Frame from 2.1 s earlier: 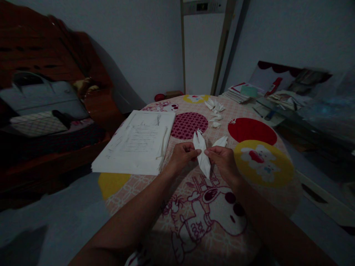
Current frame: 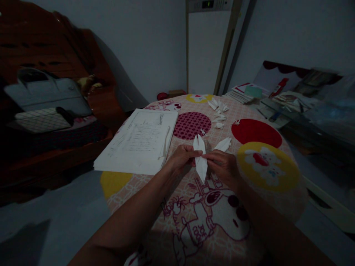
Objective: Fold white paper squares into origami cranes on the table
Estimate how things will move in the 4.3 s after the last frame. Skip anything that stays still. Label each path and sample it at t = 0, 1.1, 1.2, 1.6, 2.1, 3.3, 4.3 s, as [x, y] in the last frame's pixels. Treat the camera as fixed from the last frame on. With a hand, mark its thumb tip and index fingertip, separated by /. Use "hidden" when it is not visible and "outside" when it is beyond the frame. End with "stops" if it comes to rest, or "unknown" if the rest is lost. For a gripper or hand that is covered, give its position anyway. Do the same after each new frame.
left hand: [204, 153]/[198, 158] [206, 155]/[203, 160] [207, 155]/[204, 160] [207, 157]/[206, 162] [212, 157]/[205, 163] [208, 151]/[204, 161] [208, 151]/[199, 162]
right hand: [206, 160]/[200, 159] [205, 156]/[206, 157] [205, 156]/[206, 158] [206, 156]/[208, 158] [208, 154]/[209, 158] [212, 149]/[211, 154] [205, 155]/[209, 161]

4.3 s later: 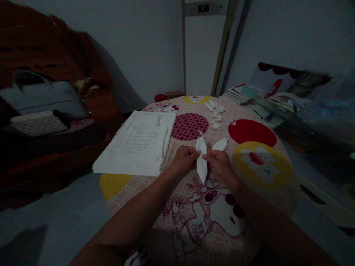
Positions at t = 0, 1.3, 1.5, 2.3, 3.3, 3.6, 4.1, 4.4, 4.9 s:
long diamond-shaped folded white paper: [202, 158] [197, 157] [197, 156] [196, 155] [197, 156] [194, 154] [195, 155] [195, 154] [193, 152]
short pointed folded white paper: [221, 145] [219, 146] [216, 148] [207, 153] stops
left hand: [205, 152]/[197, 163] [198, 153]/[194, 156] [199, 153]/[197, 154] [198, 153]/[199, 153] [199, 156]/[202, 154] [196, 154]/[199, 153] [197, 156]/[202, 151] [197, 156]/[199, 154] [196, 154]/[196, 152]
right hand: [202, 155]/[206, 161] [224, 141]/[225, 144] [222, 143]/[223, 146] [213, 148]/[212, 153] [211, 150]/[217, 159] [212, 148]/[218, 158] [211, 149]/[216, 158] [211, 149]/[215, 157] [211, 148]/[212, 155]

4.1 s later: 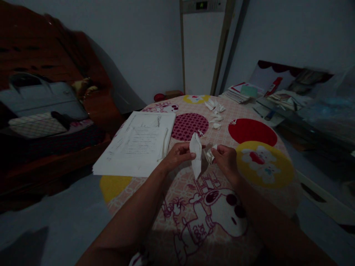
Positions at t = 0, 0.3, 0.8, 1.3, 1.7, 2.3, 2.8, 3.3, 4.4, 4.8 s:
left hand: [199, 156]/[203, 151] [199, 156]/[200, 154] [197, 154]/[197, 152] [199, 157]/[202, 155] [199, 156]/[202, 155] [195, 152]/[198, 152] [197, 152]/[199, 151] [198, 148]/[197, 153] [198, 148]/[195, 151] [197, 149]/[192, 154]
right hand: [212, 149]/[218, 158] [212, 149]/[216, 157] [212, 148]/[214, 155] [210, 150]/[210, 156] [208, 150]/[209, 156] [211, 149]/[210, 154] [211, 148]/[211, 155] [210, 149]/[211, 156] [214, 145]/[214, 149] [221, 142]/[216, 146]

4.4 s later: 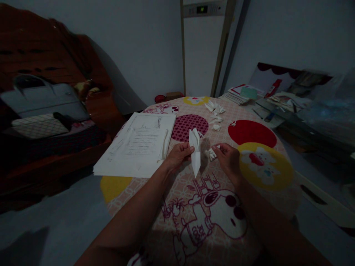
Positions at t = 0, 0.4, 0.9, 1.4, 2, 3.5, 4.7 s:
long diamond-shaped folded white paper: [195, 151] [195, 152] [194, 153] [194, 153] [194, 156] [202, 157] [192, 156]
left hand: [197, 149]/[195, 152] [197, 150]/[192, 155] [196, 150]/[190, 155] [196, 150]/[189, 154] [198, 153]/[192, 158] [200, 146]/[200, 155] [184, 154]/[189, 142]
right hand: [213, 147]/[213, 150] [221, 143]/[216, 147] [223, 141]/[218, 141] [217, 150]/[221, 138] [212, 152]/[213, 140] [206, 153]/[208, 158] [211, 155]/[215, 158]

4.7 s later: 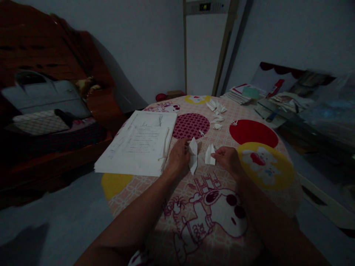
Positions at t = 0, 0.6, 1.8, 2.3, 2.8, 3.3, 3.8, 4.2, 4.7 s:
long diamond-shaped folded white paper: [193, 155] [194, 164] stops
short pointed folded white paper: [210, 154] [208, 148] [213, 146] [210, 148] [208, 149] [207, 146] [207, 146] [208, 148] [210, 152]
left hand: [185, 153]/[191, 140] [198, 149]/[201, 148] [206, 153]/[208, 149] [204, 153]/[207, 149] [203, 152]/[201, 153] [204, 150]/[200, 150] [211, 156]/[207, 150] [209, 153]/[208, 147] [209, 153]/[207, 154]
right hand: [212, 154]/[216, 157] [213, 150]/[215, 153] [217, 149]/[217, 153] [213, 152]/[214, 157] [218, 149]/[218, 155] [213, 152]/[211, 154] stops

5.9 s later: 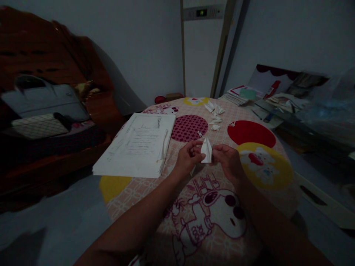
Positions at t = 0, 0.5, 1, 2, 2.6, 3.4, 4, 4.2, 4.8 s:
long diamond-shaped folded white paper: [192, 167] [192, 167] [192, 167] [192, 167] [192, 158] stops
short pointed folded white paper: [206, 151] [206, 151] [206, 152] [213, 153] stops
left hand: [207, 155]/[203, 145] [206, 155]/[203, 144] [206, 155]/[203, 144] [184, 148]/[184, 141] [188, 159]/[192, 159] [186, 163]/[196, 158] [186, 163]/[192, 161] [186, 162]/[192, 159] [189, 158]/[195, 157]
right hand: [212, 152]/[211, 153] [210, 157]/[210, 151] [211, 157]/[211, 151] [217, 155]/[216, 151] [218, 155]/[215, 148] [218, 154]/[214, 149] [220, 153]/[216, 150] [221, 151]/[217, 150] [225, 148]/[223, 144]

